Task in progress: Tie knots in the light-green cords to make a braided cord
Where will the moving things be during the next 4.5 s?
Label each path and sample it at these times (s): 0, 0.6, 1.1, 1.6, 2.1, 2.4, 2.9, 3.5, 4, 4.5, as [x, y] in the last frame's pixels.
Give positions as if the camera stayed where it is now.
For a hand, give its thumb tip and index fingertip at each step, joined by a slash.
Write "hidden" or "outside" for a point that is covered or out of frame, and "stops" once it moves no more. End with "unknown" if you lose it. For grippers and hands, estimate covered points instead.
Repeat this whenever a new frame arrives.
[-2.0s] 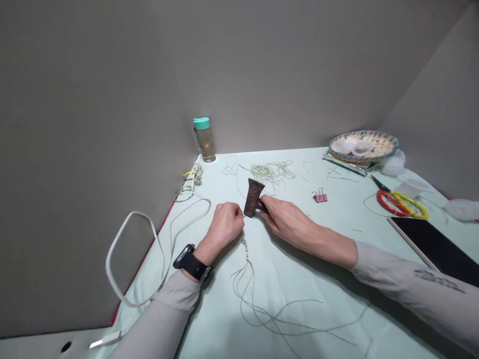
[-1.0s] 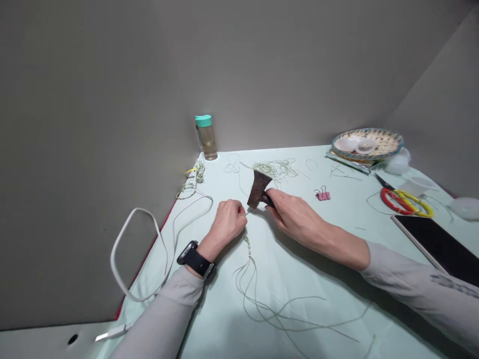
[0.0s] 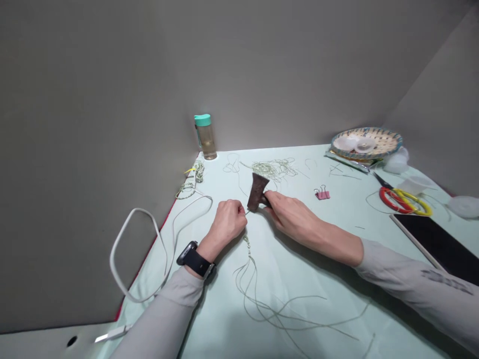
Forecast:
small rusty axe with black handle: [257, 192] [285, 196] [291, 196] [291, 196] [291, 196] [287, 197] [281, 185] [263, 176] [257, 175] [256, 175]
short thin metal wire: [248, 212] [259, 215] [278, 234] [270, 216] [263, 210] [259, 207] [255, 204] [255, 202] hidden hidden
left hand: [250, 211]/[245, 212] [257, 213]/[252, 222] [278, 232]/[272, 240] [270, 209]/[269, 214] [254, 193]/[254, 197] [258, 196]/[256, 201] [255, 200]/[254, 205] [259, 199]/[259, 204] [258, 196]/[259, 200] [258, 197]/[259, 200]
right hand: [264, 211]/[265, 206] [289, 206]/[292, 206] [286, 232]/[279, 236] [273, 217]/[274, 228] [300, 207]/[302, 204] [293, 212]/[299, 210] [284, 205]/[284, 202] [268, 199]/[269, 194] [261, 198]/[264, 193] [262, 195]/[265, 191]

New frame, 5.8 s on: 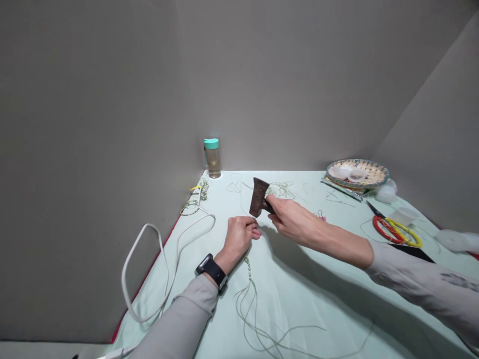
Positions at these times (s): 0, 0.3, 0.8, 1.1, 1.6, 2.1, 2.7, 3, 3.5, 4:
small rusty axe with black handle: [259, 197] [260, 200] [261, 201] [263, 193] [263, 192] [261, 194] [262, 191] [264, 200] [281, 208] [280, 213]
left hand: [262, 218]/[262, 221] [262, 218]/[262, 222] [262, 219]/[262, 221] [262, 219]/[262, 222] [262, 219]/[262, 221] [261, 218]/[261, 222] [261, 218]/[261, 221] [262, 218]/[261, 222] [260, 216]/[260, 220] [252, 210]/[254, 215]
right hand: [265, 215]/[268, 212] [265, 219]/[268, 214] [265, 220]/[268, 216] [266, 215]/[269, 211] [266, 214]/[269, 210] [265, 214]/[269, 210] [266, 214]/[270, 210] [269, 218]/[273, 214] [283, 224]/[287, 223] [281, 226]/[282, 226]

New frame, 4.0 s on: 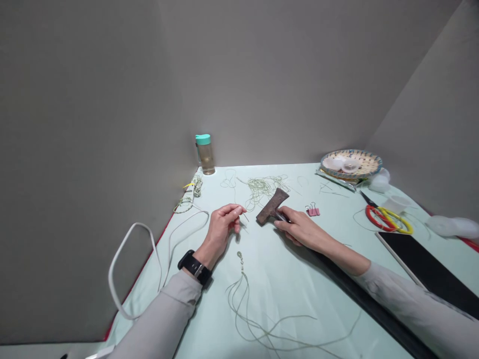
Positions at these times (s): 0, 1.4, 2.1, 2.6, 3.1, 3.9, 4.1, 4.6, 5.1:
short thin metal wire: [245, 215] [252, 230] [251, 230] [248, 232] [248, 233] [247, 233] [247, 233] [247, 233] [252, 233]
left hand: [243, 205]/[245, 210] [249, 222]/[248, 223] [252, 224]/[251, 225] [248, 227]/[245, 230] stops
right hand: [273, 220]/[275, 219] [281, 221]/[283, 218] [252, 233]/[253, 232] [251, 236]/[252, 233] [251, 237]/[254, 236] [251, 237]/[252, 236] [250, 237]/[253, 235] [250, 236]/[253, 235] [280, 215]/[284, 212]

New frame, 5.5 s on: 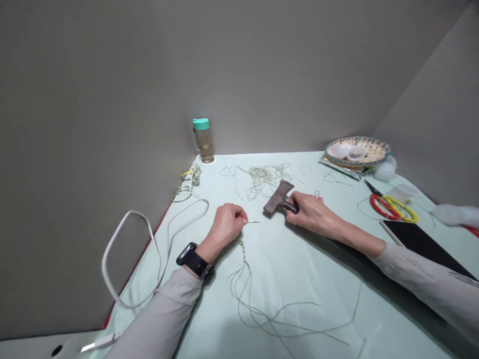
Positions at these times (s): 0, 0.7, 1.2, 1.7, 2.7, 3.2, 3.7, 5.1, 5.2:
small rusty axe with black handle: [278, 197] [263, 200] [261, 206] [266, 202] [280, 201] stops
short thin metal wire: [253, 221] [250, 220] [249, 223] [251, 222] [263, 217] [267, 219] [270, 216] [280, 229] [279, 228]
left hand: [252, 215]/[247, 218] [252, 215]/[247, 218] [252, 214]/[247, 217] [252, 215]/[247, 218] [261, 214]/[258, 217] [271, 214]/[266, 218] [270, 210]/[262, 208] [276, 222]/[271, 216] [275, 220]/[270, 214]
right hand: [282, 209]/[289, 208] [266, 215]/[270, 217] [265, 221]/[269, 221] [269, 214]/[271, 213] [283, 207]/[287, 209] [273, 216]/[269, 222] [272, 219]/[275, 229] [289, 240]/[304, 256] [288, 240]/[301, 255]

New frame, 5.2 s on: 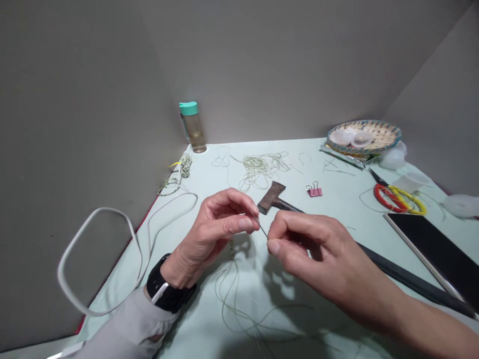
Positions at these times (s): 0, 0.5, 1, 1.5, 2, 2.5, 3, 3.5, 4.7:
small rusty axe with black handle: [272, 196] [272, 196] [271, 197] [274, 190] [266, 179] [252, 171] [241, 168] [240, 169] [241, 158]
short thin metal wire: [263, 230] [259, 215] hidden hidden hidden [240, 195] stops
left hand: [258, 221]/[254, 213] [257, 208]/[255, 211] [238, 186]/[237, 191] [241, 193]/[240, 195] [241, 194]/[240, 197] stops
right hand: [275, 244]/[289, 263] [261, 221]/[265, 236] [278, 207]/[285, 206] [275, 203]/[279, 198] [262, 195]/[270, 198] [248, 184]/[256, 184] [239, 182]/[246, 179] [237, 183]/[245, 181] [238, 177]/[245, 174]

